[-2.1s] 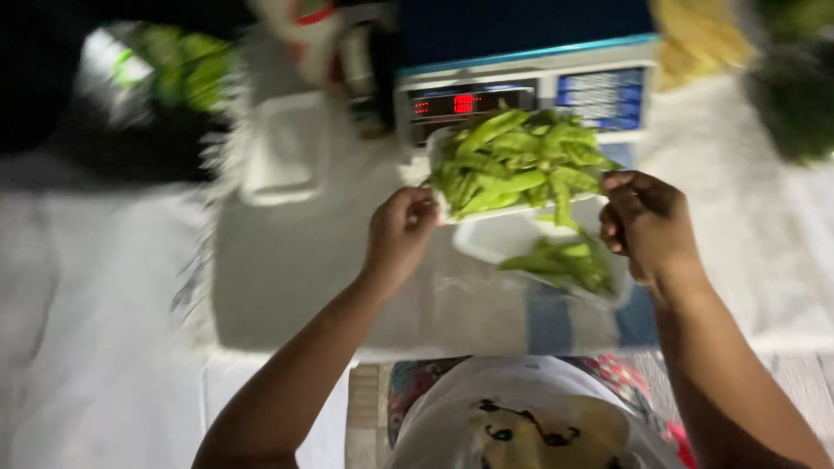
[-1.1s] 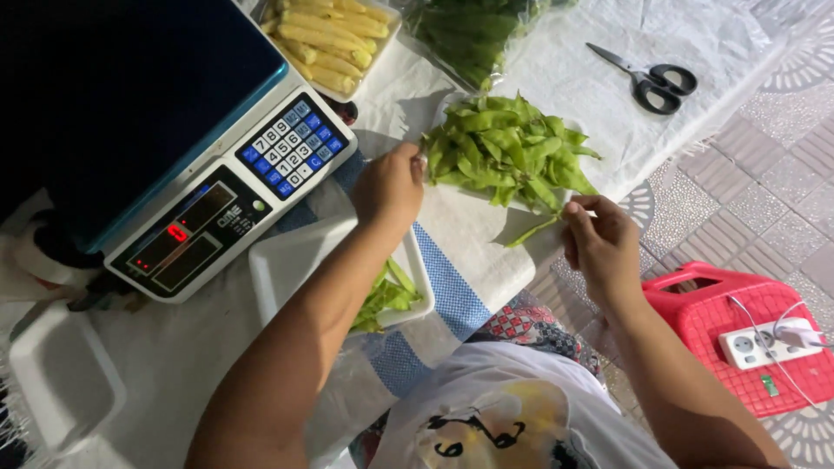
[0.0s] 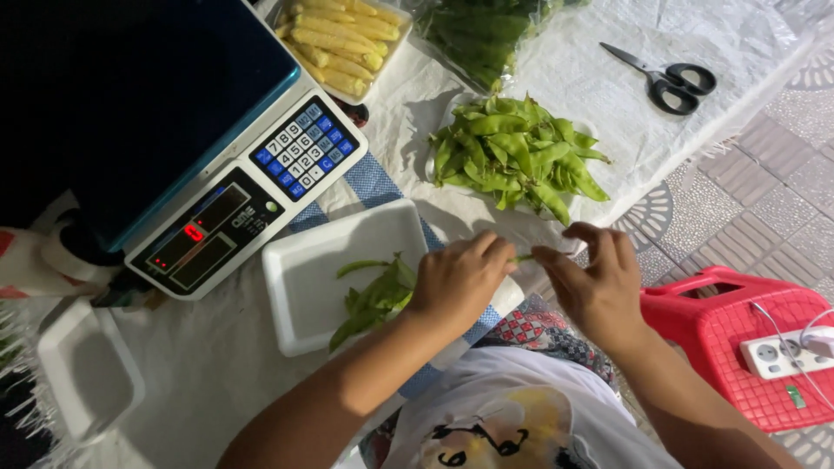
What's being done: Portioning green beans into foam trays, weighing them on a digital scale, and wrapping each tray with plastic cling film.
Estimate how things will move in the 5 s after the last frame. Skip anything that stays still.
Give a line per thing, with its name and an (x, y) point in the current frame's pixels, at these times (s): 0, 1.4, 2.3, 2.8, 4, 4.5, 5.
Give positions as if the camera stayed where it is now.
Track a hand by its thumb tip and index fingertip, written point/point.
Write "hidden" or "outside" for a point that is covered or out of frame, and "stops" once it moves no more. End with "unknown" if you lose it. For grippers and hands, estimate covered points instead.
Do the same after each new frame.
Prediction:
foam tray heaped with green beans: (513, 156) (587, 146) outside (675, 2) hidden hidden hidden
large white foam tray: (345, 276) (345, 276) (345, 276) (345, 276) (331, 280) (375, 254) (420, 152)
black-handled scissors: (665, 81) (777, 174) (726, 301) (592, 228) outside stops
small white foam tray: (89, 369) (89, 369) (89, 369) (89, 369) (97, 344) (50, 377) (325, 321)
small handful of green beans: (375, 297) (375, 297) (375, 297) (375, 297) (354, 294) (398, 273) (446, 190)
left hand: (511, 266)/(504, 260) (539, 192)/(548, 198) (653, 28)/(650, 45) (620, 245)/(616, 207) (88, 384)/(84, 391) (42, 426)/(40, 429) (268, 313)/(272, 300)
right hand: (551, 251)/(538, 246) (831, 123)/outside (727, 287)/(734, 282) (613, 208)/(629, 206) (406, 238)/(403, 203) (450, 217)/(444, 195) (534, 154)/(536, 116)

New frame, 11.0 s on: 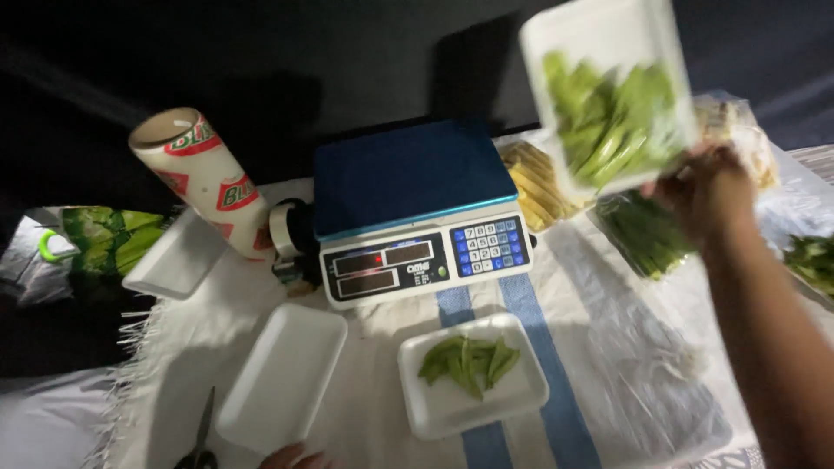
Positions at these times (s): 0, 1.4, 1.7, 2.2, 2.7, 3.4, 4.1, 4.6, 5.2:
film-wrapped foam tray of green beans: (607, 91) (450, 416) (468, 412) (475, 421) (473, 432) (454, 428) (441, 437) outside outside
left hand: (346, 459)/(338, 452) (409, 434)/(427, 415) (423, 418)/(448, 405) (433, 416)/(464, 410) (420, 433)/(464, 418) (396, 432)/(427, 402) (376, 450)/(404, 423) outside/(428, 468) outside
right hand: (679, 169)/(682, 154) outside/(550, 454) (588, 454)/(584, 454) (573, 427)/(573, 428) outside/(565, 461) outside outside outside outside/(550, 457)

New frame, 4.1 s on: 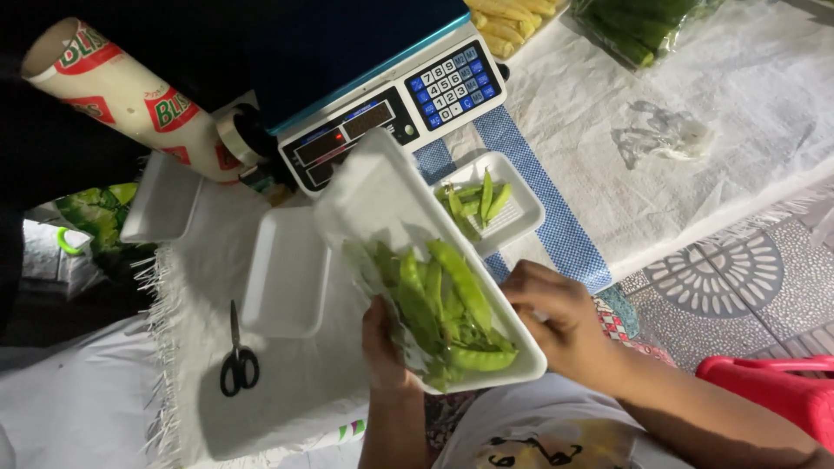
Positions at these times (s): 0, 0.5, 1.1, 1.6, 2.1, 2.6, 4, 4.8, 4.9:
film-wrapped foam tray of green beans: (427, 267) (453, 299) (477, 302) (475, 300) (496, 309) (487, 278) (507, 337) (505, 360) (512, 362)
left hand: (377, 300)/(401, 274) (398, 323)/(429, 302) (428, 330)/(452, 307) (422, 328)/(446, 309) (444, 344)/(452, 347) (426, 324)/(459, 299) (395, 266)/(425, 255) (417, 280)/(420, 277) (441, 272)/(449, 258)
right hand: (502, 313)/(483, 305) (501, 305)/(482, 304) (550, 281)/(533, 252) (622, 236)/(595, 224) (580, 239)/(521, 241) (537, 257)/(505, 257) (548, 289)/(549, 276) (554, 308)/(540, 287) (548, 260)/(517, 255)

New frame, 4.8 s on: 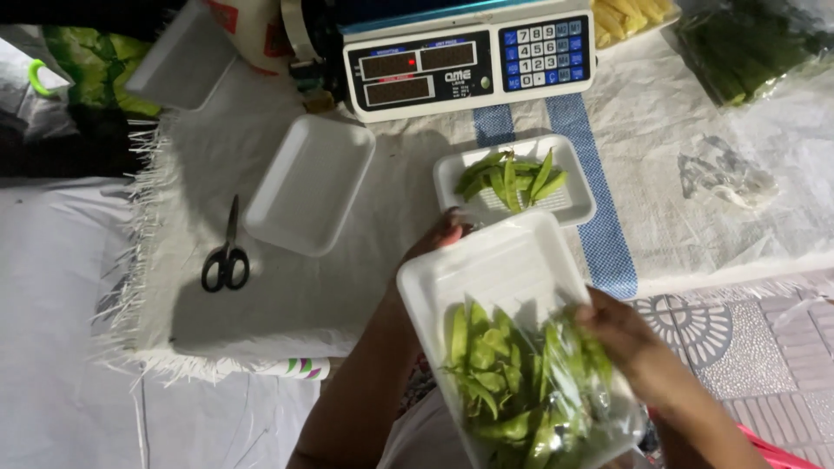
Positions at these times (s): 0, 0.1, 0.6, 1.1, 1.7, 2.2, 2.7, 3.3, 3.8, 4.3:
film-wrapped foam tray of green beans: (519, 341) (531, 344) (542, 346) (545, 350) (546, 351) (545, 351) (556, 353) (568, 370) (574, 371) (586, 371)
left hand: (457, 237)/(459, 235) (486, 237)/(497, 226) (507, 210)/(535, 208) (458, 229)/(524, 225) (456, 257)/(476, 260) (466, 301)/(495, 255) (478, 299)/(499, 249) (535, 288)/(554, 271) (568, 288)/(530, 285) (555, 297)/(557, 273)
right hand: (587, 306)/(565, 284) (617, 256)/(562, 245) (534, 192)/(533, 204) (609, 172)/(595, 198) (645, 194)/(650, 209) (608, 321)/(602, 336) (629, 355)/(596, 316) (560, 282)/(545, 261) (562, 251)/(576, 241) (566, 319)/(566, 337)

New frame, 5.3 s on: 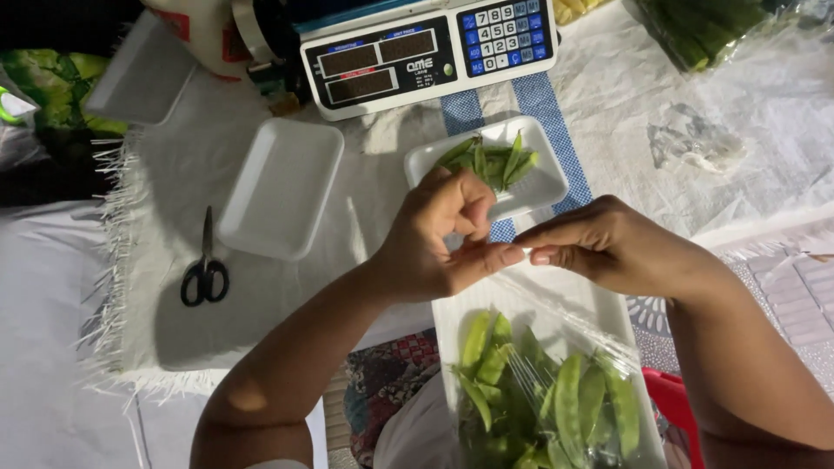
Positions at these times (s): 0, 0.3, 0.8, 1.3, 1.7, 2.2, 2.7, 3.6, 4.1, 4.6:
film-wrapped foam tray of green beans: (541, 365) (542, 366) (552, 364) (572, 360) (570, 370) (577, 370) (561, 321) (580, 120) (586, 132) (604, 124)
left hand: (515, 251)/(472, 241) (481, 228)/(447, 227) (431, 228)/(424, 249) (491, 260)/(466, 235) (448, 253)/(463, 261) (459, 284)/(441, 293) (461, 302)/(458, 311) (519, 64)/(538, 62) (597, 126)/(575, 109) (615, 139)/(623, 129)
right hand: (540, 265)/(510, 250) (551, 262)/(513, 250) (563, 265)/(530, 244) (575, 259)/(549, 242) (560, 262)/(535, 248) (595, 264)/(568, 247) (631, 222)/(612, 213) (700, 88)/(694, 84) (700, 107)/(696, 106) (693, 134)/(684, 127)

